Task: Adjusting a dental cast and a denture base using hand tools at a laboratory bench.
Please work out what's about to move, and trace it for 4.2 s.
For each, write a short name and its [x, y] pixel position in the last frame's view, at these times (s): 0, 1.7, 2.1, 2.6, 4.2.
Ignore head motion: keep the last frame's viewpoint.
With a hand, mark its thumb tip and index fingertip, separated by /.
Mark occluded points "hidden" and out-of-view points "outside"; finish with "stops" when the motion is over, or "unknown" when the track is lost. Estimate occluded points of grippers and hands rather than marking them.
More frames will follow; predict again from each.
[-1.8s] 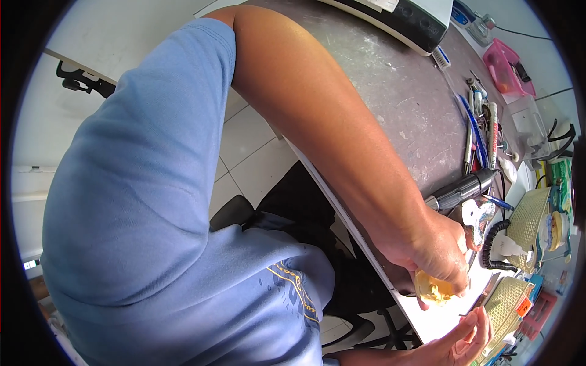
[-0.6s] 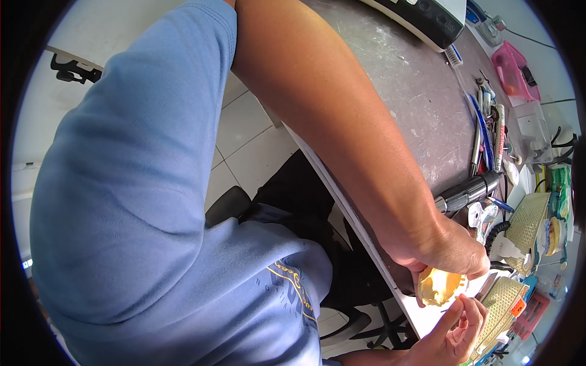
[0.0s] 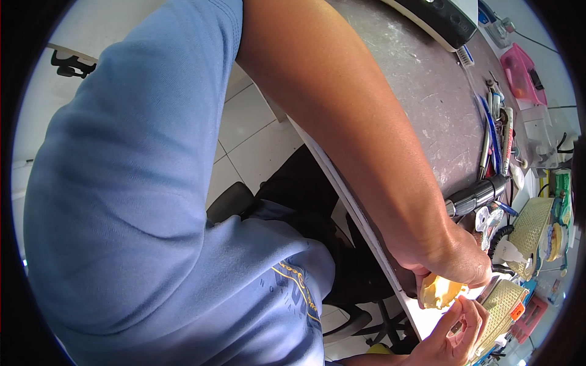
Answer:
yellow dental cast: [441, 290] [437, 302] [436, 303] [435, 304] [430, 307]
left hand: [449, 300]/[455, 280] [451, 297]/[456, 277] [449, 300]/[457, 278] [450, 295]/[458, 277] [447, 281]/[449, 271]
right hand: [459, 304]/[464, 300] [466, 294]/[470, 296] [465, 292]/[468, 293] [465, 292]/[467, 291] [459, 330]/[458, 334]

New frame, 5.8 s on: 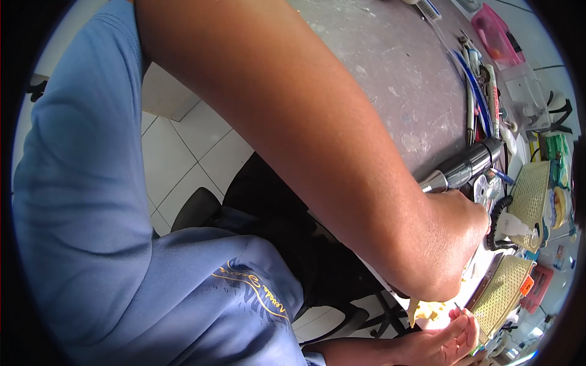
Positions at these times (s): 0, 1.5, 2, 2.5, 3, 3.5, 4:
left hand: [459, 273]/[460, 264] [460, 280]/[452, 268] [461, 284]/[460, 269] [442, 280]/[447, 261] [458, 290]/[455, 264] [462, 289]/[457, 263] [463, 295]/[456, 266]
right hand: [469, 325]/[466, 330] [464, 313]/[463, 317] [469, 315]/[467, 320] [456, 307]/[457, 311] [458, 307]/[459, 308] [459, 292]/[460, 297] [465, 297]/[465, 303]

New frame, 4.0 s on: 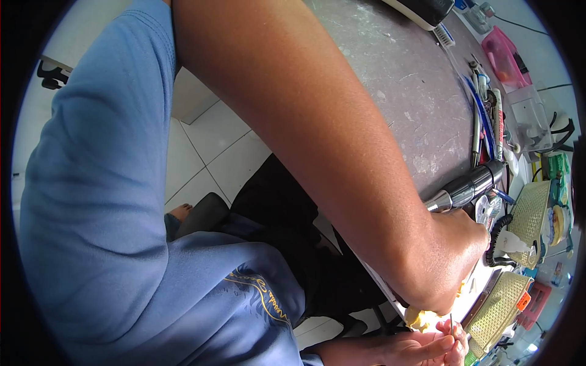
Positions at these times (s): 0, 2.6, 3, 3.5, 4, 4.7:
yellow dental cast: [425, 318] [454, 265] [454, 265] [454, 265] [454, 265] [449, 261]
pink and teal dental impression tray: hidden [493, 217] [512, 190] [511, 207] [513, 199] [432, 203]
metal dental probe: hidden [479, 260] [487, 223] [504, 272] [483, 332] [462, 285]
short thin metal rod: [451, 325] [482, 275] stops
left hand: [461, 305]/[456, 278] [479, 191]/[496, 192] [525, 151]/[512, 156] [525, 162]/[508, 174] [547, 136]/[525, 166] [503, 197]/[449, 205]

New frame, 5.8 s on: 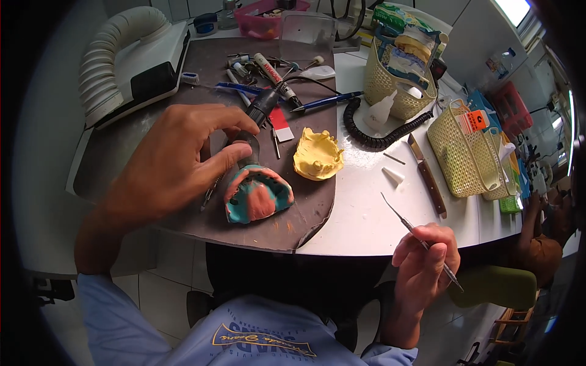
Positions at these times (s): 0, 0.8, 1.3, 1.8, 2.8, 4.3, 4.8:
pink and teal dental impression tray: [257, 194] [258, 194] [258, 194] [258, 194] [270, 220] [263, 219] [263, 219]
metal dental probe: [424, 243] [361, 295] [391, 284] [386, 263] [388, 248] [312, 316] [348, 297]
left hand: [246, 158]/[245, 142] [300, 263]/[307, 253] [257, 231]/[223, 218] [277, 237]/[248, 161] [284, 251]/[262, 191] [265, 264]/[270, 262] [267, 286]/[240, 242]
right hand: [446, 250]/[415, 225] [345, 296]/[350, 289] [389, 298]/[391, 277] [388, 281]/[390, 254] [377, 245]/[377, 234] [332, 340]/[316, 329] [323, 295]/[353, 285]

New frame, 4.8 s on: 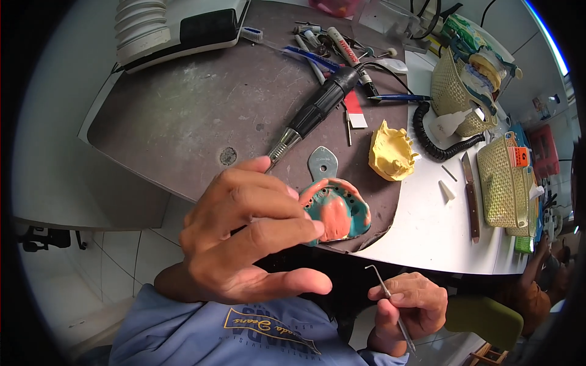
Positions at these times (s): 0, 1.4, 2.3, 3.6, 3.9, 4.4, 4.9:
pink and teal dental impression tray: [335, 211] [346, 211] [340, 210] [343, 214] [342, 210] [341, 206] [348, 206]
metal dental probe: [394, 307] [393, 249] [411, 246] [378, 208] [397, 235] hidden hidden
left hand: [328, 290]/[308, 236] [335, 246]/[355, 163] [335, 243]/[349, 163] [345, 245]/[357, 162] [350, 239]/[353, 160] [352, 245]/[347, 156] [347, 246]/[350, 159]
right hand: [370, 302]/[399, 295] [372, 245]/[389, 238] [386, 237]/[393, 230] [420, 241]/[392, 207] [411, 257]/[385, 220] [413, 253]/[391, 206] [408, 237]/[387, 206]

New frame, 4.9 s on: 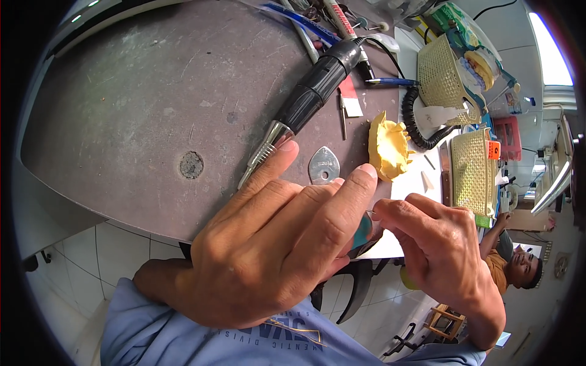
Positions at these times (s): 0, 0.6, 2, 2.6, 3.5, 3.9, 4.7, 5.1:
pink and teal dental impression tray: [361, 231] [351, 234] [339, 229] [340, 221] [272, 54] [173, 75] [153, 60] [163, 62]
metal dental probe: hidden [395, 232] [425, 202] [455, 215] [443, 203] [436, 198] [421, 186] [421, 186]
left hand: [337, 249]/[365, 175] [342, 247]/[360, 167] [329, 249]/[361, 173] [305, 227]/[381, 187] [261, 105]/outside [173, 101]/[177, 27] [168, 95]/[159, 7] [291, 165]/[303, 56]
right hand: [398, 236]/[382, 209] [396, 231]/[389, 209] [417, 213]/[411, 198] [449, 204]/[450, 190] [440, 204]/[448, 189] [422, 176]/[429, 171] [358, 225]/[359, 216] [443, 191]/[450, 186]

